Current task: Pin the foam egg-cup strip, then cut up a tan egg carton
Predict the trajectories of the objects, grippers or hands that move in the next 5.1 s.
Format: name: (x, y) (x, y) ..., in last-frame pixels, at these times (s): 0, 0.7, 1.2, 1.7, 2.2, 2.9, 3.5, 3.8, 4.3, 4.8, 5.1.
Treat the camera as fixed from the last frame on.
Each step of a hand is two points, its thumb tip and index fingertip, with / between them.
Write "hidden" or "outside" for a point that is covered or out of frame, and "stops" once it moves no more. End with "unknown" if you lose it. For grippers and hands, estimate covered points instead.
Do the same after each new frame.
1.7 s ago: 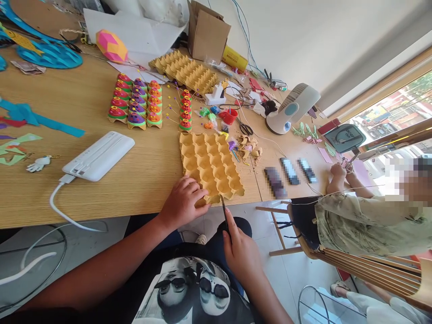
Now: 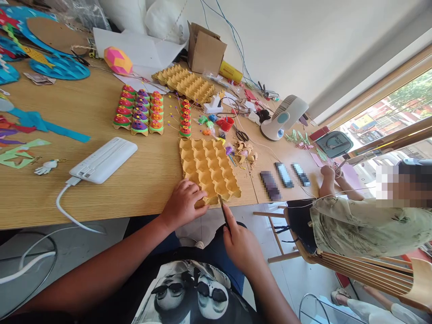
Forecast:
small craft knife: (222, 207) (218, 194) (220, 199) (219, 196) (221, 204) (220, 206) (220, 209) (221, 209) (223, 206) (221, 204) (221, 201)
right hand: (227, 229)/(226, 205) (223, 219)/(222, 196) (226, 227)/(222, 203) (225, 225)/(223, 201) (224, 233)/(222, 210) (220, 233)/(220, 213) (222, 238)/(221, 215) (227, 241)/(223, 215) (228, 231)/(226, 206) (226, 232)/(223, 207) (225, 229)/(223, 205)

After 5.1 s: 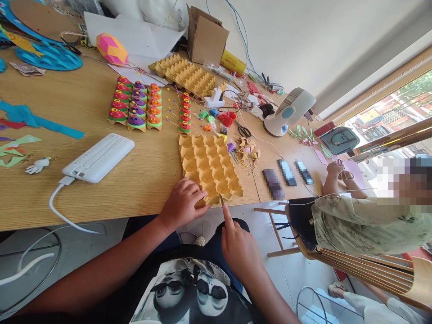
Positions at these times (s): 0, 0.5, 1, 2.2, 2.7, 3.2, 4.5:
right hand: (226, 229)/(224, 204) (228, 232)/(224, 205) (225, 223)/(223, 200) (226, 230)/(224, 205) (224, 220)/(223, 195) (227, 227)/(224, 202) (226, 223)/(225, 195)

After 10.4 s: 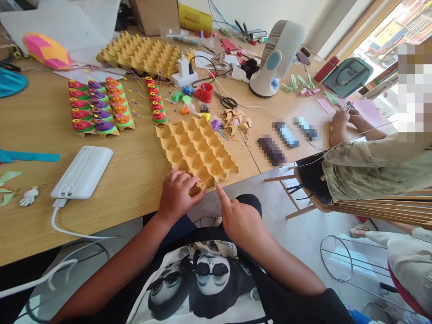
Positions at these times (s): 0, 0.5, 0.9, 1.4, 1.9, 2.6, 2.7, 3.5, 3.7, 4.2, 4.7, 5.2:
right hand: (226, 212)/(219, 185) (224, 205)/(217, 180) (225, 205)/(218, 181) (223, 202)/(217, 178) (225, 209)/(219, 183) (224, 211)/(220, 190) (224, 211)/(220, 190) (225, 214)/(221, 194) (226, 215)/(221, 195) (227, 213)/(222, 189) (227, 209)/(222, 186) (224, 207)/(217, 182)

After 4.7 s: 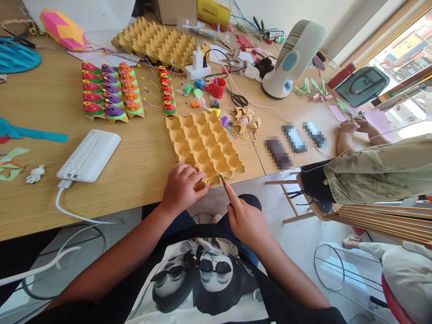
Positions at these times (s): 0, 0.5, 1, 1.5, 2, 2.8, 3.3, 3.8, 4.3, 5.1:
small craft knife: (223, 181) (220, 177) (219, 175) (220, 177) (220, 175) (220, 175) (218, 171) (222, 178) (220, 175) (218, 173)
right hand: (230, 207)/(227, 184) (227, 205)/(222, 179) (227, 204)/(223, 179) (228, 206)/(224, 182) (228, 204)/(224, 179) (228, 204)/(224, 179) (226, 200)/(222, 176) (231, 207)/(226, 182) (238, 199)/(228, 176) (240, 201)/(226, 175)

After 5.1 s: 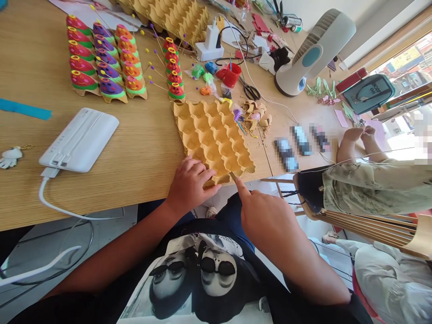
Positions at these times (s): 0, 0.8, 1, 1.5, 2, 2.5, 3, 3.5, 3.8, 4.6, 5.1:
right hand: (254, 206)/(238, 176) (249, 209)/(237, 180) (249, 209)/(237, 180) (251, 211)/(237, 180) (247, 210)/(236, 180) (249, 212)/(237, 180) (247, 212)/(237, 181) (246, 211)/(236, 180) (247, 211)/(236, 180) (236, 208)/(234, 184) (232, 208)/(229, 189)

